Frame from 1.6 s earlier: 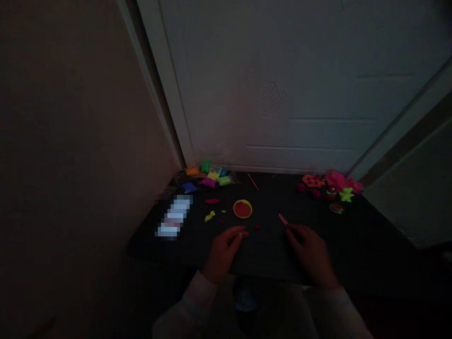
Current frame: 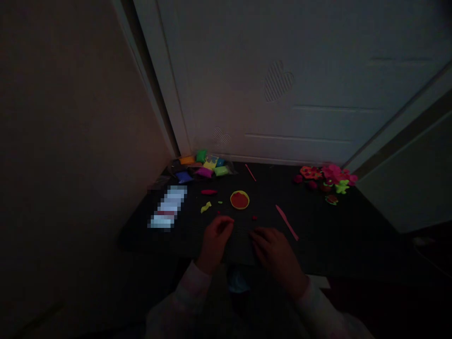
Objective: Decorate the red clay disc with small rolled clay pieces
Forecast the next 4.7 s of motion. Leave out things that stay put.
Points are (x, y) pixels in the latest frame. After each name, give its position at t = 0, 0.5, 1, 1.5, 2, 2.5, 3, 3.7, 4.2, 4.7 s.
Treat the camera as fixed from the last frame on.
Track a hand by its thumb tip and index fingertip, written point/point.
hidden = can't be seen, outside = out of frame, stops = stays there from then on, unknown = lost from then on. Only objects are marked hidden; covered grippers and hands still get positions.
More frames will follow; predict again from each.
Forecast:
right hand: (254, 243)/(247, 235) (256, 256)/(251, 239) (254, 256)/(250, 238) (252, 257)/(249, 237) (251, 257)/(248, 237) (253, 257)/(248, 237) (255, 259)/(250, 237) stops

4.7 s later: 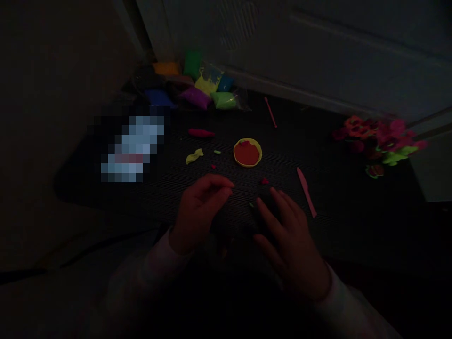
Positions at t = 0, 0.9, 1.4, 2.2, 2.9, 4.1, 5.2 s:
tiny green clay piece: (251, 204) (251, 203) hidden hidden hidden (256, 206) (262, 207)
right hand: (254, 235)/(254, 203) (257, 229)/(252, 206) (255, 231)/(250, 204) (254, 227)/(252, 199) (255, 232)/(253, 203) (262, 233)/(258, 208) (267, 232)/(264, 212)

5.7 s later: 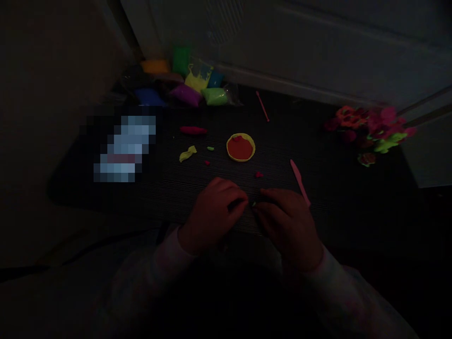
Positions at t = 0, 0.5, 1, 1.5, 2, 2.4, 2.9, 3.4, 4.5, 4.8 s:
tiny green clay piece: (254, 204) (250, 199) (249, 198) (250, 198) (250, 199) (250, 199) (256, 194) hidden (249, 198) (252, 198)
left hand: (247, 202)/(248, 201) (238, 194)/(241, 191) (240, 194)/(242, 192) (238, 192)/(240, 190) (231, 188)/(236, 188) stops
right hand: (259, 212)/(257, 208) (266, 211)/(266, 206) (254, 198)/(250, 196) (255, 199)/(250, 197) (256, 205)/(252, 199) (251, 213)/(250, 195) (255, 220)/(253, 194) (252, 220)/(249, 196) (261, 214)/(255, 194) (252, 202)/(248, 195)

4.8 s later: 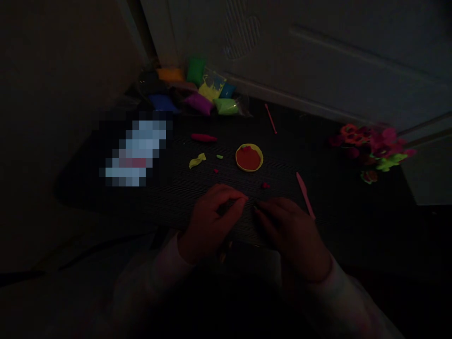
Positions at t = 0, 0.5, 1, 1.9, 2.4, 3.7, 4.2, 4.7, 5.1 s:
right hand: (260, 214)/(255, 206) (264, 215)/(265, 207) (267, 216)/(260, 210) (266, 219)/(266, 214) (269, 215)/(264, 210) (268, 222)/(263, 208) (264, 226)/(261, 205) (267, 227)/(264, 203) (269, 227)/(262, 205)

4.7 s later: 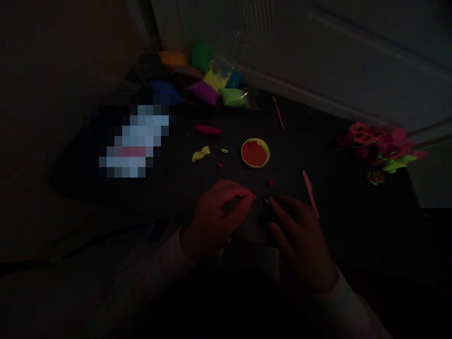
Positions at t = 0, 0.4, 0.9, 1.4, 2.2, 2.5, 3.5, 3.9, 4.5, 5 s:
left hand: (249, 199)/(255, 200) (249, 198)/(255, 199) (249, 199)/(255, 199) (250, 198)/(256, 200) (250, 199)/(256, 199) (250, 199)/(255, 200) (249, 198)/(255, 199) (249, 199)/(256, 200) (250, 198)/(254, 196) (254, 184)/(255, 180)
right hand: (271, 225)/(268, 201) (272, 224)/(265, 202) (271, 224)/(264, 203) (274, 225)/(267, 201) (272, 226)/(266, 204) (273, 226)/(266, 204) (273, 228)/(267, 205) (273, 228)/(267, 205) (285, 216)/(278, 199) (271, 190)/(265, 177)

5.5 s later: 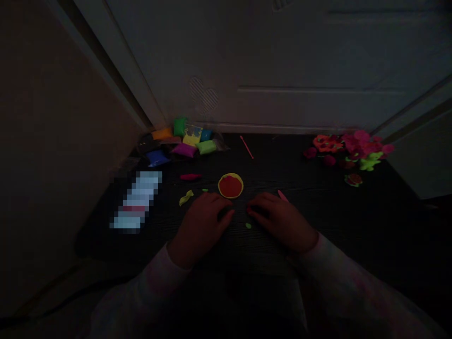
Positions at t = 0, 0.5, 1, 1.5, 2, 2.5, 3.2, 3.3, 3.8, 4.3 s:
small crimson clay piece: (249, 209) (249, 209) (248, 207) (247, 206) (247, 207) (254, 198) (256, 197) (255, 197) (224, 196) (217, 197)
red clay disc with yellow rim: (230, 186) (230, 186) (232, 185) (232, 185) (232, 186) (232, 191) (233, 200) stops
left hand: (232, 212)/(234, 208) (226, 203)/(229, 194) (228, 200)/(232, 196) (228, 200)/(233, 195) (229, 199)/(231, 195) (228, 205)/(233, 201) (236, 219)/(239, 214) (230, 214)/(232, 211) (215, 209)/(218, 206) (213, 211)/(217, 209)
right hand: (251, 213)/(246, 209) (251, 213)/(248, 209) (252, 213)/(247, 210) (251, 214)/(246, 209) (251, 214)/(246, 209) (256, 206)/(253, 202) (258, 204)/(254, 199) (257, 205)/(253, 200) (232, 202)/(226, 200) (227, 201)/(222, 198)

